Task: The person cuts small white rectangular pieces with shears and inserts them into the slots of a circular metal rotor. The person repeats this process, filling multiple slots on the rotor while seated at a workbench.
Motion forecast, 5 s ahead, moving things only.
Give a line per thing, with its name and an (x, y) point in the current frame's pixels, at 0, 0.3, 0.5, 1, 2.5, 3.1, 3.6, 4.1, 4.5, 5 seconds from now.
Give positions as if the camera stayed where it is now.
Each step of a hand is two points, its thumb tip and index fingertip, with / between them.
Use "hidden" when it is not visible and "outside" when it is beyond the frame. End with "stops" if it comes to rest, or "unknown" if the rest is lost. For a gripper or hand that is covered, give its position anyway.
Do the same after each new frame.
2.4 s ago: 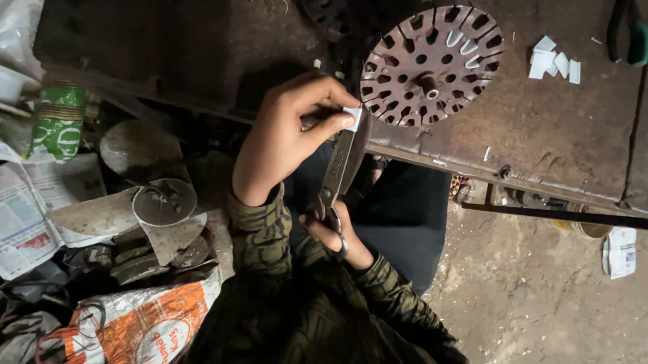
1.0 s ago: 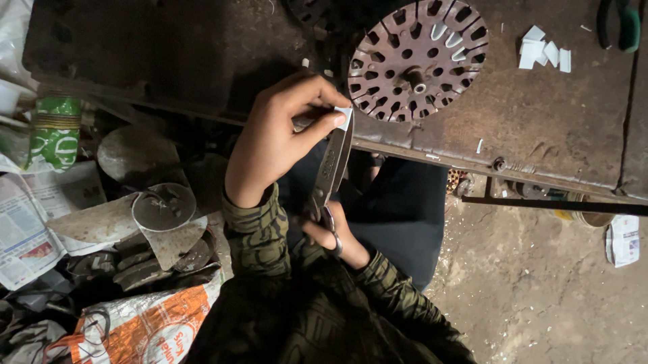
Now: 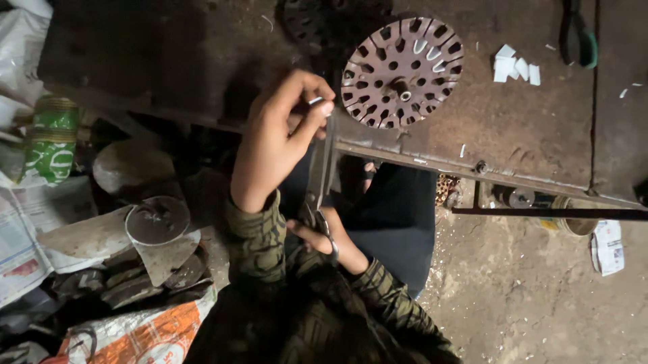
large metal shears: (317, 197) (339, 260) (343, 269) (406, 311) stops
reddish slotted metal rotor with shaft: (402, 73) (402, 73) (402, 73) (402, 73) (402, 73) (402, 73) (402, 73) (402, 73) (444, 78) (463, 123)
small white rectangular piece: (318, 102) (365, 170) (420, 183) (496, 260) (503, 235) (418, 206) (430, 233) (496, 103) hidden hidden
left hand: (330, 106)/(329, 95) (360, 184)/(346, 171) (415, 198)/(410, 180) (481, 272)/(495, 258) (496, 246)/(488, 246) (379, 194)/(370, 197) (395, 197)/(392, 195) (427, 61)/(414, 13) (423, 84)/(429, 33) (439, 136)/(477, 110)
right hand: (291, 226)/(303, 233) (370, 295)/(370, 267) (391, 325)/(380, 289) (489, 257)/(509, 248) (515, 238)/(523, 238) (489, 234)/(487, 230) (464, 273)/(480, 253) (490, 118)/(512, 120) (504, 80)/(525, 76) (514, 155)/(535, 160)

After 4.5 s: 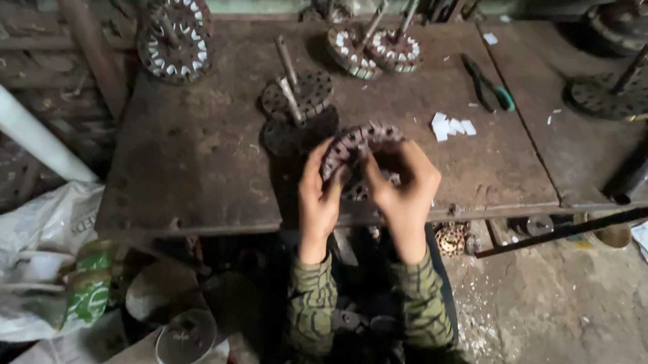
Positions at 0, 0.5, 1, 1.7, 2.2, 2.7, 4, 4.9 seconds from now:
reddish slotted metal rotor with shaft: (362, 160) (385, 182) (387, 192) (380, 177) (373, 183) (375, 187) (368, 198) (356, 203)
small white rectangular piece: hidden hidden hidden (391, 179) (385, 190) (382, 194) hidden hidden
left hand: (344, 168)/(334, 141) (362, 196)/(370, 172) (373, 204)/(381, 184) (364, 185)/(363, 162) (379, 197)/(362, 167) (376, 195)/(365, 173) (370, 210)/(371, 179) (364, 208)/(354, 181)
right hand: (367, 153)/(377, 147) (395, 191)/(409, 189) (403, 197)/(424, 203) (396, 196)/(429, 174) (392, 197)/(416, 169) (388, 197)/(415, 177) (381, 213)/(403, 177) (361, 213)/(382, 177)

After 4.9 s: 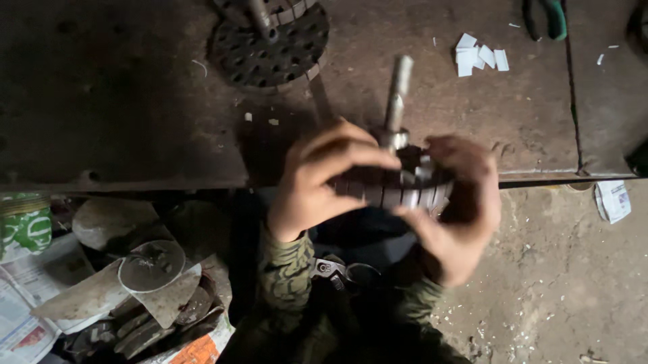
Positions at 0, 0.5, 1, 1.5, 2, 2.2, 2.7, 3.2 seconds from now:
large metal shears: (333, 271) (333, 271) (333, 271) (333, 271) (334, 277) (335, 280) (336, 286) (331, 277)
reddish slotted metal rotor with shaft: (390, 184) (416, 91) (410, 95) stops
small white rectangular piece: (465, 67) (465, 67) (465, 67) (462, 68) (458, 69) (457, 70) (458, 89) (442, 136)
small white rectangular piece: hidden hidden hidden hidden hidden (533, 98) (524, 106) (554, 139)
left hand: (398, 190)/(397, 157) (382, 111)/(361, 50) (357, 106)/(354, 87) (554, 152)/(612, 105) (506, 133)/(530, 108) (508, 127)/(529, 107) (504, 123)/(514, 109) (511, 190)/(529, 173)
right hand: (394, 198)/(436, 154) (423, 129)/(494, 84) (486, 178)/(502, 160) (359, 312)/(355, 286) (340, 303)/(337, 279) (333, 303)/(333, 291) (323, 298)/(329, 296) (327, 296)/(327, 282)

